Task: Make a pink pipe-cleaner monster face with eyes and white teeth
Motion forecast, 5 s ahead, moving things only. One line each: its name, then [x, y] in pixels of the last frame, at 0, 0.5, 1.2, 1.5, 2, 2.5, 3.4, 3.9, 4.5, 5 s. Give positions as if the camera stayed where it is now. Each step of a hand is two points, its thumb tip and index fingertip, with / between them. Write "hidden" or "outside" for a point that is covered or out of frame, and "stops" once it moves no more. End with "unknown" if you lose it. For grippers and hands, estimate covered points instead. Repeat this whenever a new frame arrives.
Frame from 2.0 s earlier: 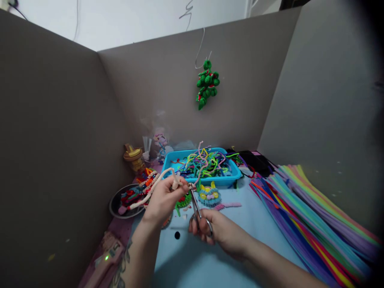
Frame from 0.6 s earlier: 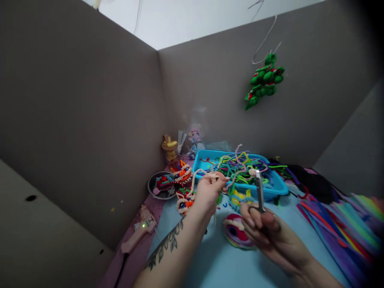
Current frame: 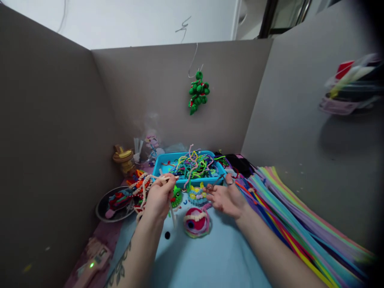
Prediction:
small metal scissors: [224, 182] [220, 193] [229, 191] [232, 189] [227, 192] [228, 203] stops
cream-white pipe cleaner: [150, 179] [194, 193] [201, 188] [196, 185] [169, 176] [193, 210] [209, 203] [213, 209] [207, 204] [172, 198]
translucent white stick: [172, 214] [181, 222] [194, 233] [192, 225] [180, 213] [184, 221] [187, 231] [191, 220] [196, 206] [161, 219]
left hand: [178, 177]/[172, 181] [204, 194]/[198, 195] [211, 201]/[202, 185] [188, 181]/[187, 180] [180, 178]/[177, 177] [199, 189]/[191, 191] [218, 208]/[206, 200] [214, 209]/[217, 213] [210, 208]/[211, 212] [170, 177]/[169, 183]
right hand: [221, 174]/[210, 187] [210, 199]/[208, 204] [219, 194]/[219, 197] [223, 191]/[222, 194] [220, 191]/[218, 195] [232, 204]/[233, 208] [213, 203]/[210, 208] [211, 208]/[212, 216] [214, 203]/[213, 205] [218, 162]/[219, 159]

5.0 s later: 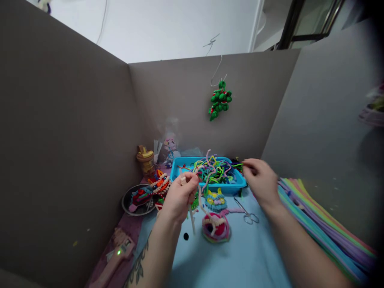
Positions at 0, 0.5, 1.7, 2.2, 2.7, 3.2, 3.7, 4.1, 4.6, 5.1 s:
cream-white pipe cleaner: [200, 196] [210, 191] [213, 202] [208, 208] [206, 208] [213, 203] [208, 202] stops
translucent white stick: [191, 214] [207, 225] [200, 212] [200, 214] [199, 214] [200, 212] [203, 199] [199, 207] [202, 189] [201, 198]
left hand: [199, 176]/[195, 182] [210, 183]/[203, 190] [216, 186]/[206, 188] [216, 190]/[207, 190] [216, 191]/[208, 191] [218, 190]/[209, 190] [214, 185]/[209, 190] [215, 184]/[208, 189] [216, 185]/[210, 188] [212, 187]/[207, 194]
right hand: [241, 166]/[242, 164] [209, 194]/[209, 188] [216, 187]/[219, 191] [215, 189]/[214, 192] [214, 189]/[214, 193] [217, 187]/[217, 193] [215, 190]/[211, 194] [216, 189]/[212, 193] [217, 187]/[217, 193] [216, 187]/[211, 191]

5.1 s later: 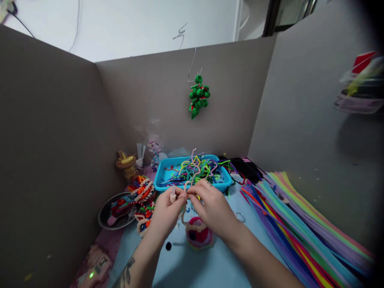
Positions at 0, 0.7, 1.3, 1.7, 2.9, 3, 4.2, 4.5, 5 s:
cream-white pipe cleaner: [184, 210] [185, 197] [179, 219] [172, 214] [185, 200] [184, 196] [182, 198] [181, 197] [184, 200]
translucent white stick: [175, 208] [179, 202] [168, 202] [166, 218] [180, 203] [176, 200] [177, 201] [177, 199] [126, 200]
left hand: [187, 194]/[182, 202] [184, 198]/[185, 205] [181, 193]/[178, 204] [179, 188]/[175, 198] [187, 198]/[187, 206] [186, 196]/[183, 208] [183, 196]/[185, 201] [182, 196]/[182, 205] [143, 185]/[147, 187]
right hand: [191, 194]/[186, 198] [190, 197]/[187, 201] [213, 179]/[208, 182] [288, 175]/[271, 173] [194, 187]/[192, 194] [196, 184]/[188, 185] [191, 195]/[187, 199] [191, 197]/[187, 202] [195, 194]/[192, 199]

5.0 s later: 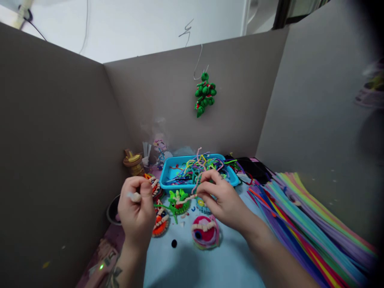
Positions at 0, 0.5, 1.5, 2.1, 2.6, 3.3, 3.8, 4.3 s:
cream-white pipe cleaner: [190, 198] [192, 191] [196, 196] [160, 183] [143, 177] [138, 184] stops
translucent white stick: [133, 196] [176, 208] [174, 211] [168, 223] [142, 198] [133, 205] stops
short pink pipe-cleaner piece: [223, 212] [223, 212] [223, 212] [223, 212] [223, 212] [223, 212] [223, 212] [218, 220]
bundle of long multicolored pipe cleaners: [308, 226] [308, 226] [308, 226] [308, 226] [308, 226] [326, 250] [326, 245] [326, 245]
left hand: [150, 182]/[154, 184] [187, 196]/[188, 200] [185, 197]/[182, 205] [164, 180]/[160, 179] [149, 181]/[147, 177] [140, 181]/[139, 179] stops
right hand: [201, 192]/[198, 197] [205, 183]/[204, 190] [219, 187]/[217, 196] [234, 180]/[229, 176] [239, 216]/[236, 216] [284, 236]/[271, 213] [269, 231]/[258, 220] [223, 218]/[218, 216]

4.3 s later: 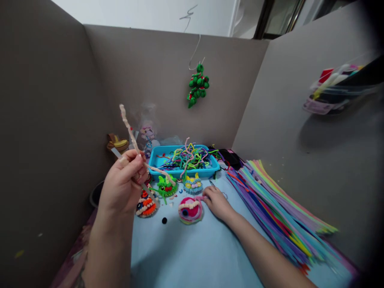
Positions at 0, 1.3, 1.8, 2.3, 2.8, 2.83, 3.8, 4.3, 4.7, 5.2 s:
cream-white pipe cleaner: [141, 158] [138, 154] [142, 155] [136, 156] [141, 157] [149, 155] [133, 165] [145, 162] [167, 167] [168, 169]
translucent white stick: [138, 178] [141, 178] [142, 179] [136, 178] [138, 181] [142, 175] [128, 181] [167, 173] [195, 154] [186, 163]
short pink pipe-cleaner piece: [203, 198] [221, 184] stops
bundle of long multicolored pipe cleaners: [275, 206] [275, 206] [274, 203] [274, 197] [280, 207] [278, 208] [264, 195] stops
left hand: [146, 158]/[143, 156] [145, 157]/[141, 154] [148, 158]/[144, 155] [143, 158]/[137, 155] [153, 160]/[149, 160] [159, 162]/[156, 162] [135, 158]/[131, 159] [142, 155]/[139, 158] [165, 159]/[161, 163] [161, 158]/[158, 156]
right hand: [206, 197]/[202, 196] [226, 199]/[225, 187] [253, 205]/[241, 194] [272, 197]/[262, 182] [264, 201]/[257, 187] [261, 203]/[253, 188] [163, 202]/[158, 191] [179, 183]/[180, 183] [188, 169]/[185, 165] [185, 175]/[191, 179]

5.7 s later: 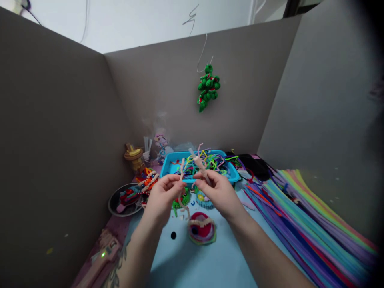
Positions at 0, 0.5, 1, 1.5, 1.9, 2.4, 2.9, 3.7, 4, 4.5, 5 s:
cream-white pipe cleaner: [182, 182] [194, 185] [191, 184] [190, 188] [188, 191] [189, 180] [171, 182] [170, 180] [166, 181] [189, 185] [175, 179]
translucent white stick: [201, 166] [207, 164] [195, 171] [188, 188] [181, 190] [207, 165] [198, 173] [203, 175] [196, 181] [205, 167] [186, 178]
left hand: [186, 182]/[182, 181] [193, 186]/[194, 186] [190, 189]/[193, 194] [187, 193]/[187, 202] [188, 194]/[188, 200] [188, 186]/[188, 193] [155, 175]/[153, 172] [155, 174]/[151, 176] [151, 172]/[147, 175] [188, 188]/[187, 179] [177, 176]/[174, 174]
right hand: [196, 181]/[195, 179] [198, 179]/[200, 184] [197, 184]/[196, 190] [198, 190]/[189, 191] [196, 194]/[190, 195] [198, 178]/[202, 186] [191, 189]/[190, 190] [199, 188]/[198, 191] [196, 191]/[196, 196] [199, 188]/[202, 190] [194, 186]/[192, 190]

